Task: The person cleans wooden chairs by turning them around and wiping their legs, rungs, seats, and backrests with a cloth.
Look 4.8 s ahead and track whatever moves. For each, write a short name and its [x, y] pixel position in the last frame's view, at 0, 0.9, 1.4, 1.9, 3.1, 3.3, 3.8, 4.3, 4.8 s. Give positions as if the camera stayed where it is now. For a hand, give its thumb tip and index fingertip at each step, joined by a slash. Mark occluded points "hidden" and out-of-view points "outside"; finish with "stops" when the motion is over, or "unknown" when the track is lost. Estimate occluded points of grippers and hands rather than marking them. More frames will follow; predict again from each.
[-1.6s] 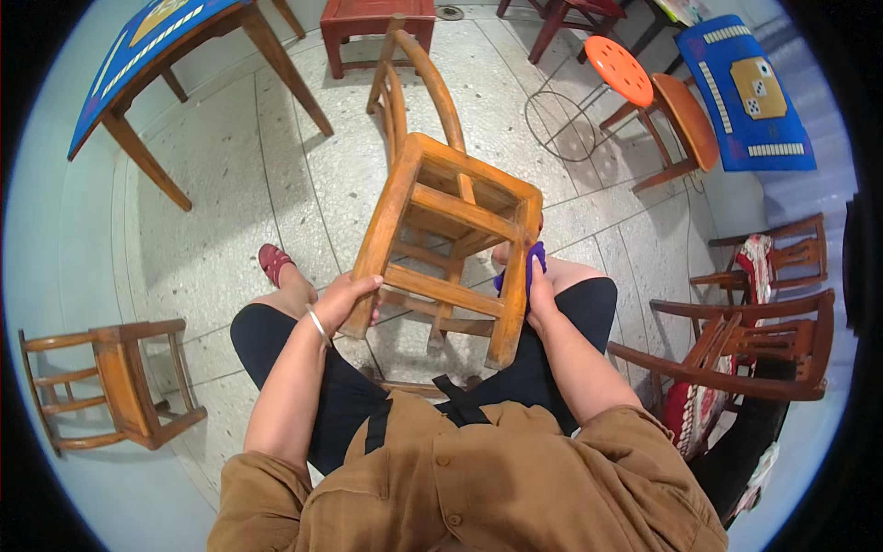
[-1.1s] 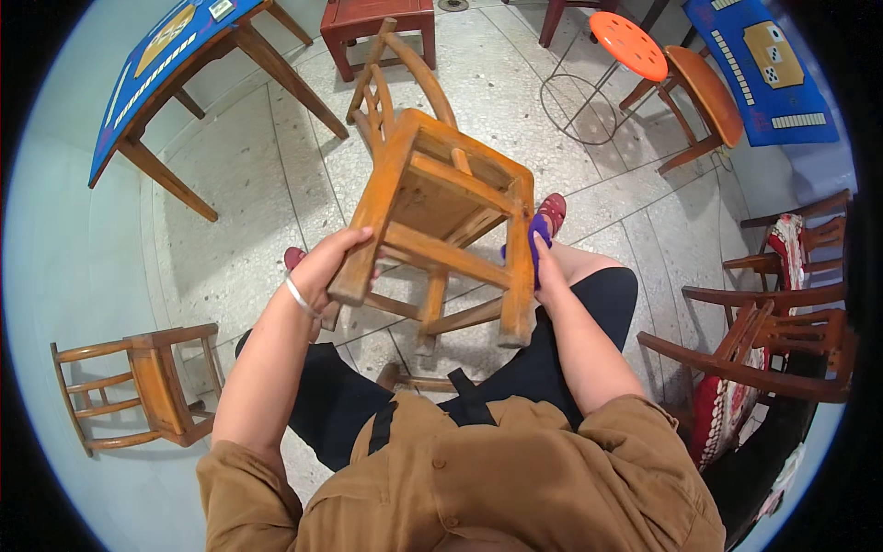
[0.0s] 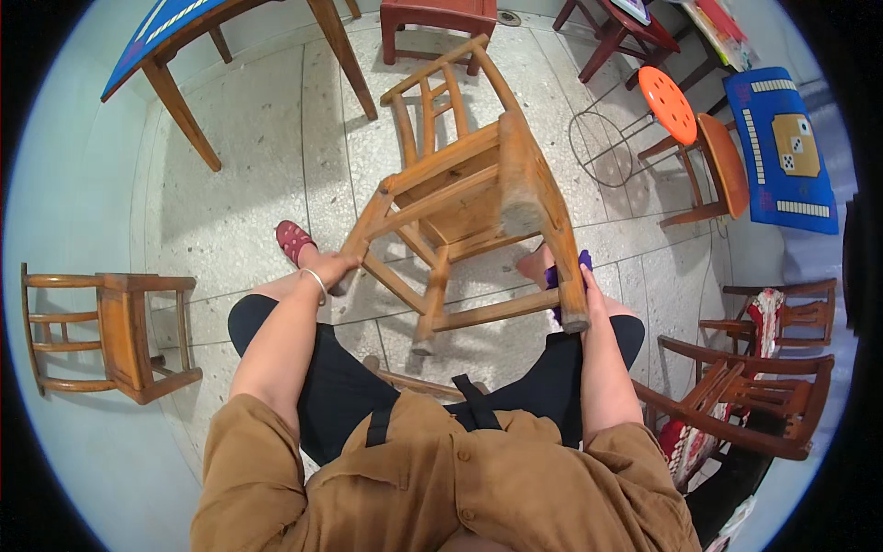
light brown wooden chair: [458, 193] [448, 220] [449, 220] [446, 218] [444, 215] [447, 207] [447, 208] [439, 206] [446, 215]
purple cloth: [573, 273] [541, 321] [530, 290] [539, 214] [419, 207] [358, 213] [391, 160] [498, 177] [359, 202]
left hand: [358, 255]/[353, 267] [367, 214]/[361, 198] [370, 206]/[375, 209] [374, 211]/[371, 199] [359, 202]/[385, 209] [354, 212]/[378, 208] [335, 213]/[366, 216] [340, 215]/[366, 216] [327, 216]/[345, 223]
right hand: [582, 263]/[562, 265] [528, 316]/[539, 319] [531, 291]/[539, 270] [547, 215]/[550, 210] [417, 201]/[416, 207] [367, 213]/[369, 205] [395, 166]/[395, 158] [479, 181]/[484, 178] [365, 202]/[364, 202]

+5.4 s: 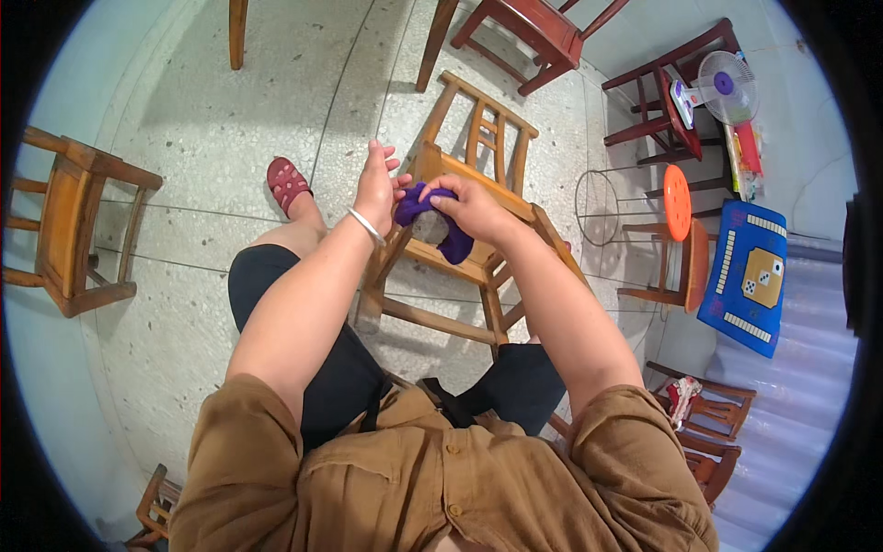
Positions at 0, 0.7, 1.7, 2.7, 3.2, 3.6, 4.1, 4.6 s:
purple cloth: [430, 214] [437, 198] [493, 237] [510, 246] [491, 236] [514, 246] [474, 222] [521, 299]
left hand: [370, 142]/[390, 152] [367, 116]/[395, 125] [366, 118]/[396, 128] [395, 125]/[418, 137] [394, 128]/[414, 140] [397, 133]/[415, 145] [402, 133]/[420, 144] [386, 133]/[402, 142]
right hand: [429, 203]/[424, 202] [438, 194]/[434, 192] [511, 227]/[511, 207] [518, 249]/[522, 229] [510, 247]/[510, 222] [522, 251]/[525, 231] [506, 232]/[505, 221] [577, 299]/[554, 281]

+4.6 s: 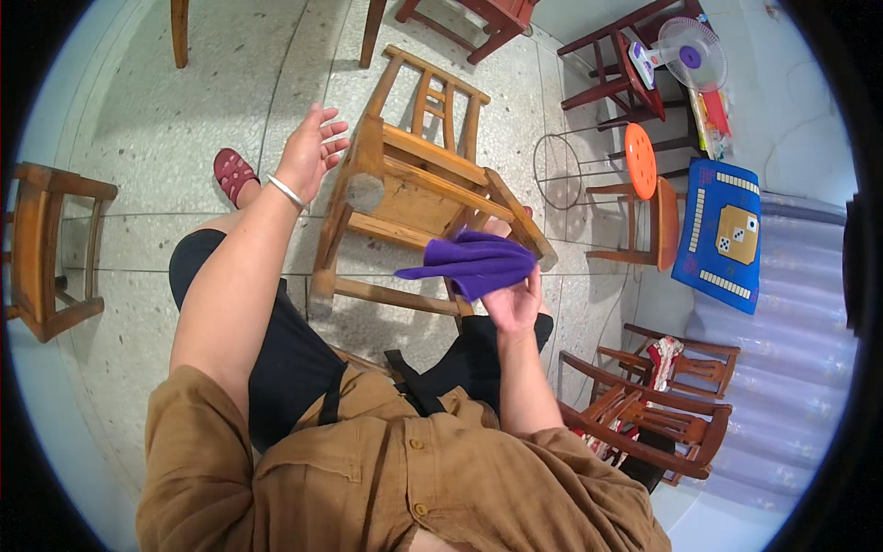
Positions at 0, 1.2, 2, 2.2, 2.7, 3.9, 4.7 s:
purple cloth: [476, 264] [504, 227] [411, 247] [420, 303] [405, 299] [418, 298] [379, 301]
left hand: [317, 105]/[337, 113] [350, 140]/[337, 146] [374, 141]/[371, 143] [384, 145]/[373, 142] [376, 141]/[377, 147] [371, 137]/[373, 142] [350, 142]/[361, 148]
right hand: [537, 259]/[510, 242] [513, 203]/[500, 193] [420, 264]/[414, 246] [423, 317]/[419, 296] [423, 312]/[421, 308] [424, 305]/[424, 293] [379, 309]/[383, 296]

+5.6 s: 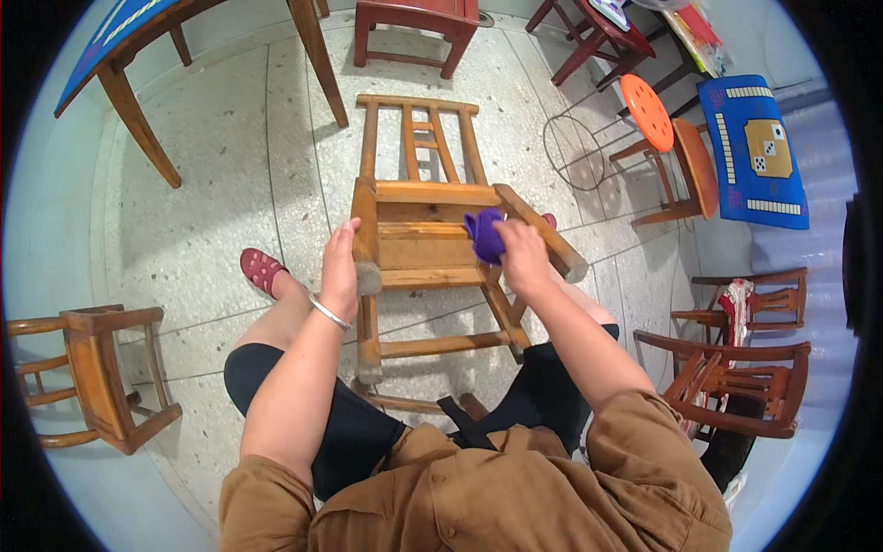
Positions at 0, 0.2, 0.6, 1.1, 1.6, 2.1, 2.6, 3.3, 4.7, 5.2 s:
light brown wooden chair: [430, 235] [429, 230] [441, 230] [432, 226] [435, 231] [445, 193] [436, 203] [435, 201] [455, 223] [445, 276]
purple cloth: [484, 235] [446, 232] [414, 230] [519, 222] [521, 246] [528, 244] [508, 260] [470, 149] [492, 246] [456, 295]
left hand: [343, 225]/[360, 223] [341, 229]/[357, 226] [335, 220]/[350, 222] [370, 205]/[377, 220] [377, 251]/[376, 261] [384, 224]/[375, 219] [365, 257]/[340, 244] [368, 268]/[344, 251] [344, 262]/[330, 252] [303, 357]/[313, 334]
right hand: [510, 249]/[500, 229] [457, 234]/[454, 225] [442, 225]/[433, 221] [512, 221]/[524, 231] [520, 250]/[521, 248] [524, 253]/[529, 240] [507, 257]/[523, 242] [460, 150]/[464, 146] [460, 253]/[466, 222] [452, 318]/[451, 299]

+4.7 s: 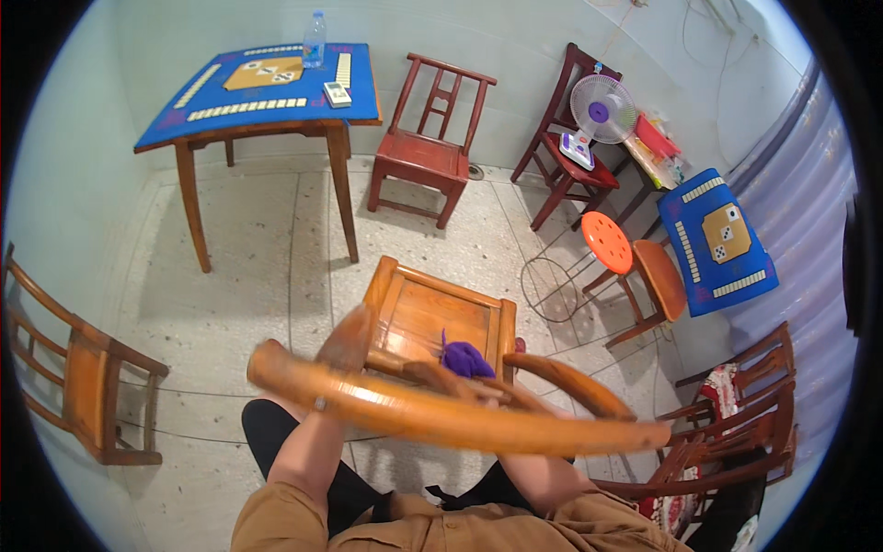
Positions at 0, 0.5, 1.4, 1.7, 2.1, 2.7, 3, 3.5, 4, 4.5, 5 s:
light brown wooden chair: [439, 345] [427, 378] [473, 421] [469, 429] [475, 420] [473, 410] [469, 415] [474, 403] [470, 410] [459, 424] [461, 421]
purple cloth: [466, 360] [435, 394] [538, 419] [518, 390] [531, 462] [487, 390] [486, 390] [543, 515] [486, 395] [448, 466] [437, 450]
left hand: [344, 370]/[333, 361] [311, 417]/[321, 402] [334, 487]/[327, 464] [345, 516]/[339, 494] [336, 517]/[340, 510] [342, 495]/[337, 479] [335, 499]/[336, 475] [343, 497]/[354, 463] [368, 517]/[369, 468] [375, 514]/[377, 467] [376, 501]/[377, 456]
right hand: [441, 366]/[446, 341] [432, 412]/[431, 397] [544, 436]/[532, 423] [527, 403]/[515, 397] [540, 489]/[527, 467] [494, 388]/[484, 387] [499, 397]/[488, 389] [568, 532]/[550, 524] [503, 382]/[492, 384] [490, 525]/[446, 508] [462, 458]/[436, 449]

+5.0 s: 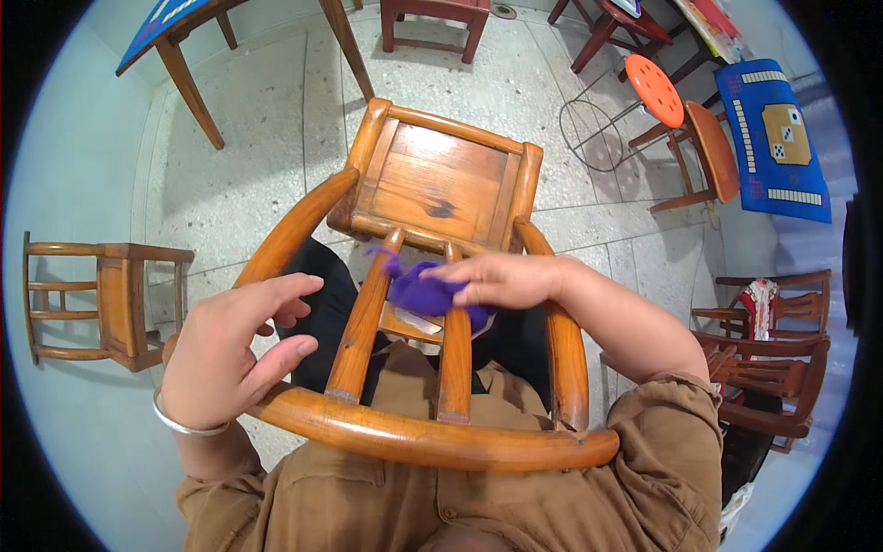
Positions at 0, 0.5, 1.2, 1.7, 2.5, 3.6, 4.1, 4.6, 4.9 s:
light brown wooden chair: [428, 241] [429, 259] [450, 216] [547, 162] [561, 88] [567, 99] [481, 89] [514, 89] [473, 90]
purple cloth: [428, 290] [583, 260] [654, 307] [708, 169] [692, 109] [699, 108] [553, 14] [597, 46] [562, 43]
left hand: [308, 349]/[308, 285] [299, 307]/[294, 276] [220, 289]/[232, 272] [520, 300]/[543, 230] [451, 31]/[460, 2] [526, 49]/[532, 34] [234, 298]/[215, 297] [167, 344]/[157, 354] [139, 380]/[142, 387]
right hand: [456, 302]/[429, 288] [667, 282]/[633, 215] [707, 345]/[709, 311] [745, 170]/[741, 158] [719, 113]/[718, 106] [684, 108]/[691, 96] [559, 8]/[565, 2] [630, 25]/[639, 18] [587, 16]/[594, 11]

